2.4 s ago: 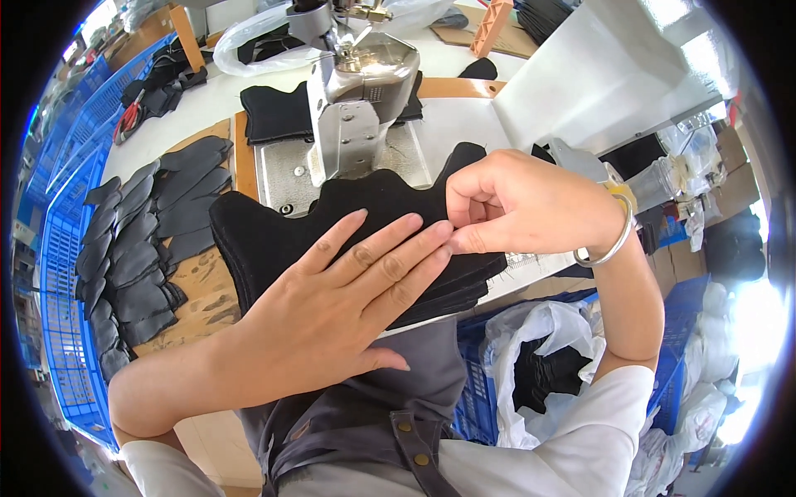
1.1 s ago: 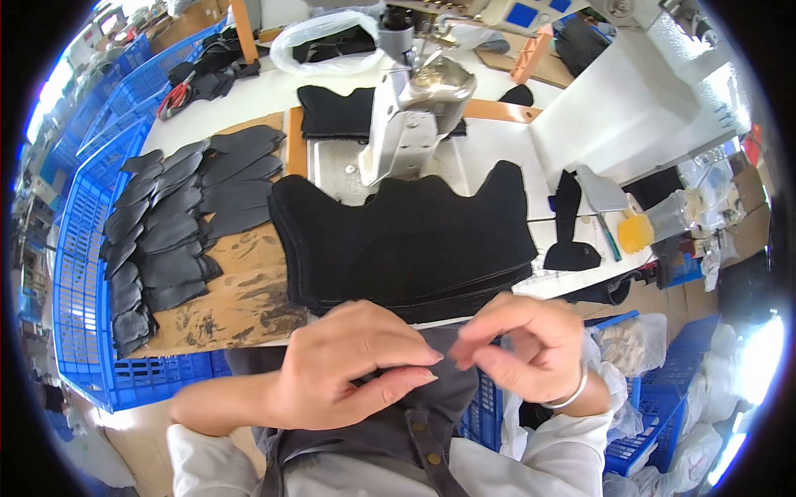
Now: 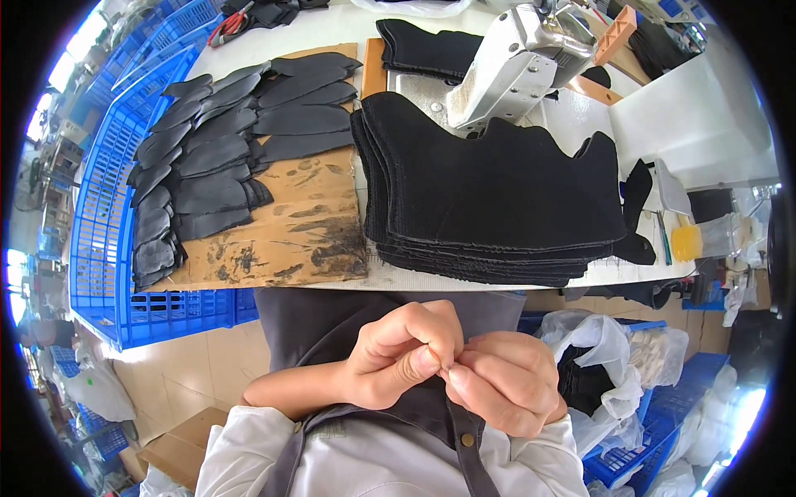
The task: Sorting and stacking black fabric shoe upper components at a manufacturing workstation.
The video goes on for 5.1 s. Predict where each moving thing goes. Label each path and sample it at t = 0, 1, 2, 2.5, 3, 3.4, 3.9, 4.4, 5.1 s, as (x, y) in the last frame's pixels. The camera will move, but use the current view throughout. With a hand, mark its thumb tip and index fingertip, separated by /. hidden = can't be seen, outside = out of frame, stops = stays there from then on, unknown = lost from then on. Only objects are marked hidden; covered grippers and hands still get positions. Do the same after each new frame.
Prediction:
left hand: (435, 361)/(445, 363) (450, 355)/(453, 352) (440, 346)/(448, 340) (452, 352)/(453, 345) (448, 354)/(457, 355) (446, 352)/(454, 349) (448, 349)/(458, 342) (426, 332)/(463, 304) (451, 350)/(478, 318)
right hand: (452, 366)/(450, 368) (467, 359)/(471, 340) (468, 353)/(477, 341) (467, 355)/(473, 341) (476, 349)/(487, 342) (471, 347)/(471, 341) (475, 340)/(483, 333) (478, 326)/(490, 310) (480, 324)/(492, 323)

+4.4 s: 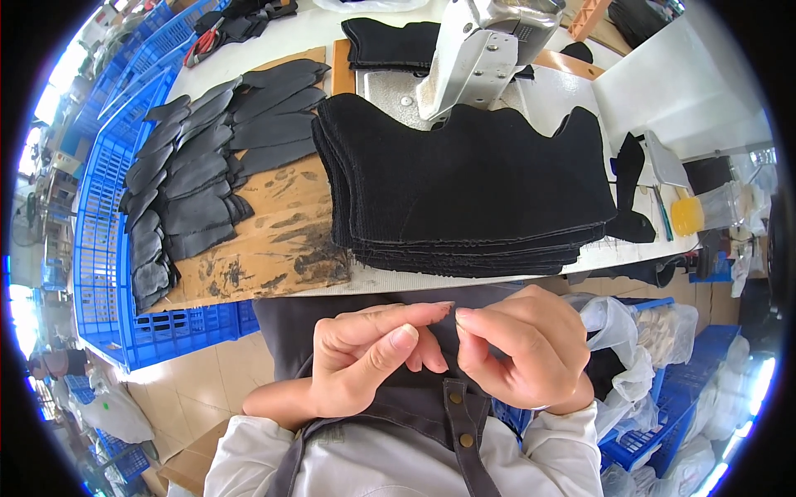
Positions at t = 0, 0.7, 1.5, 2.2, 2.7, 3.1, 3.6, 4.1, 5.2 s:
left hand: (404, 336)/(442, 303) (437, 351)/(456, 318) (424, 357)/(460, 316) (426, 356)/(467, 332) (415, 358)/(454, 323) (422, 348)/(462, 319) (430, 360)/(472, 326) (416, 358)/(456, 308) (424, 341)/(444, 322)
right hand: (461, 325)/(468, 309) (463, 323)/(471, 322) (468, 326)/(475, 316) (471, 330)/(478, 330) (466, 331)/(473, 322) (472, 329)/(476, 315) (472, 323)/(486, 326) (472, 325)/(480, 320) (479, 326)/(479, 325)

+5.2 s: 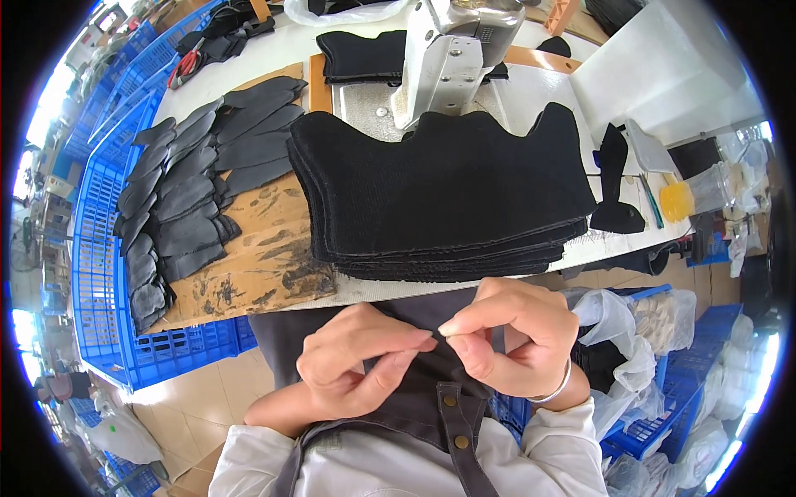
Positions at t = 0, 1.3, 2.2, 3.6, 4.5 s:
black fabric shoe upper panel: (448, 181) (448, 181) (452, 184) (363, 53) (363, 53)
left hand: (409, 347)/(425, 328) (418, 354)/(421, 343) (376, 284)/(425, 142) (379, 102)/(398, 15) (248, 158)/(238, 142)
right hand: (460, 329)/(459, 329) (470, 337)/(474, 328) (558, 277)/(541, 131) (592, 200)/(591, 150) (610, 233)/(609, 189)

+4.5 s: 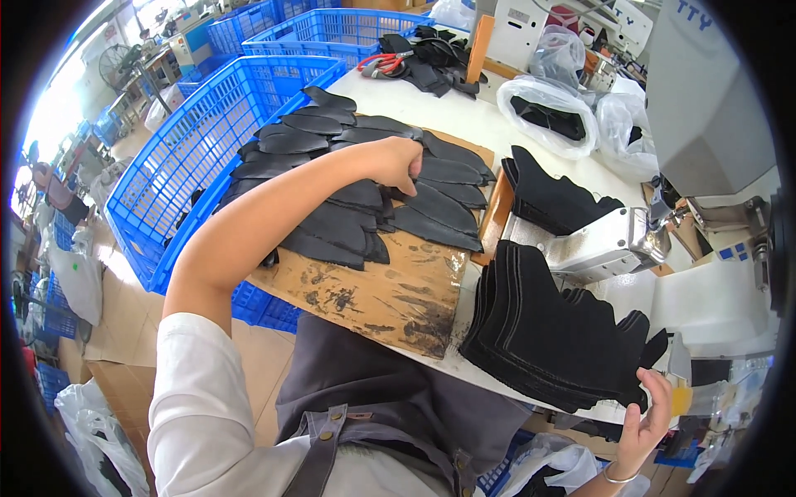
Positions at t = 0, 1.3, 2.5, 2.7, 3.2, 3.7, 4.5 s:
small dark oval reinforcement piece: (435, 206) (578, 351) (570, 361) (567, 360) (568, 355) (570, 359) (573, 366)
left hand: (413, 199)/(410, 178) (570, 367)/(534, 329) (561, 374)/(539, 338) (561, 369)/(538, 336) (549, 353)/(529, 331) (521, 399)/(592, 352) unknown
right hand: (631, 404)/(644, 377) (603, 366)/(614, 336) (585, 390)/(603, 347) (578, 381)/(601, 337) (576, 388)/(598, 332) (586, 372)/(610, 332) (609, 376)/(621, 353)

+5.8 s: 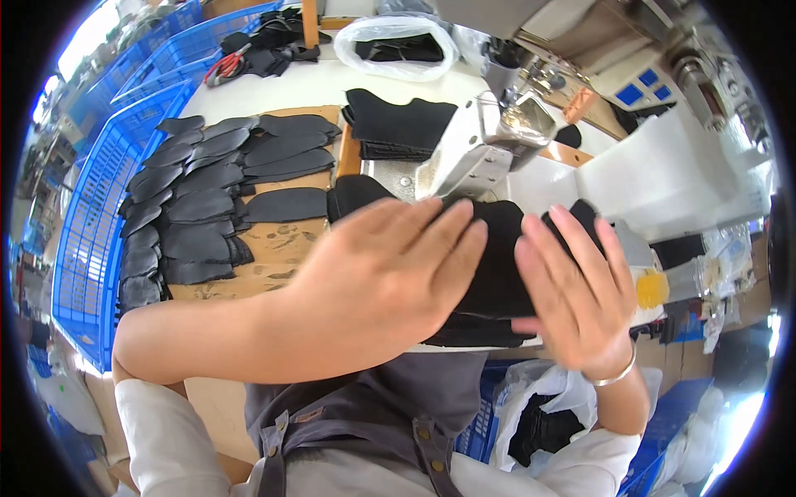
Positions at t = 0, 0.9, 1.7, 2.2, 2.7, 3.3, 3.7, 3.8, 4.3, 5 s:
black fabric shoe upper panel: (485, 255) (413, 125) stops
small dark oval reinforcement piece: (287, 205) (318, 199) (489, 214) (492, 280) (483, 280) (481, 280) (472, 280) (471, 281) (465, 283) (499, 292)
left hand: (432, 285)/(461, 227) (345, 186)/(337, 173) (464, 236)/(459, 153) (465, 298)/(404, 275) (461, 301)/(400, 271) (462, 302)/(410, 273) (433, 295)/(392, 276) (432, 296)/(393, 276) (436, 293)/(398, 277) (426, 353)/(514, 271)
right hand: (509, 310)/(525, 248) (542, 335)/(534, 321) (473, 291)/(486, 234) (500, 303)/(507, 278) (495, 307)/(508, 280) (495, 312)/(508, 276) (494, 318)/(507, 275) (494, 317)/(506, 271) (495, 320)/(509, 273) (496, 312)/(527, 277)

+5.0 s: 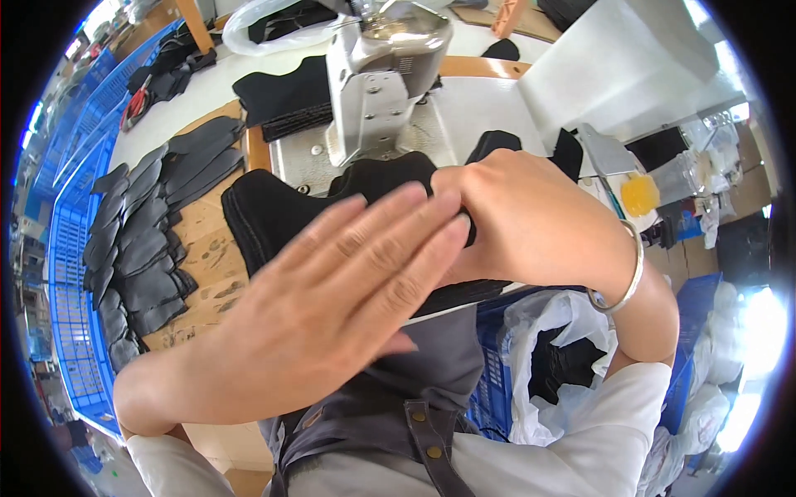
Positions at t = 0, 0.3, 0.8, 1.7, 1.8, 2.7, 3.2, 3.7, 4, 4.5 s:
black fabric shoe upper panel: (379, 205) (379, 205) (379, 205) (379, 205) (379, 205) (385, 224) (286, 7) (318, 82) stops
small dark oval reinforcement piece: (201, 159) (201, 159) (201, 159) (201, 159) (201, 159) (201, 159) (201, 159) (201, 159) (212, 147) (214, 146)
left hand: (371, 342)/(436, 219) (385, 358)/(447, 250) unknown
right hand: (445, 269)/(473, 216) (481, 237)/(511, 223) (486, 240)/(510, 234) (489, 244)/(512, 237) (490, 247)/(513, 237) (482, 265)/(481, 225) (443, 303)/(421, 225) (453, 286)/(430, 225) (453, 291)/(428, 228) unknown

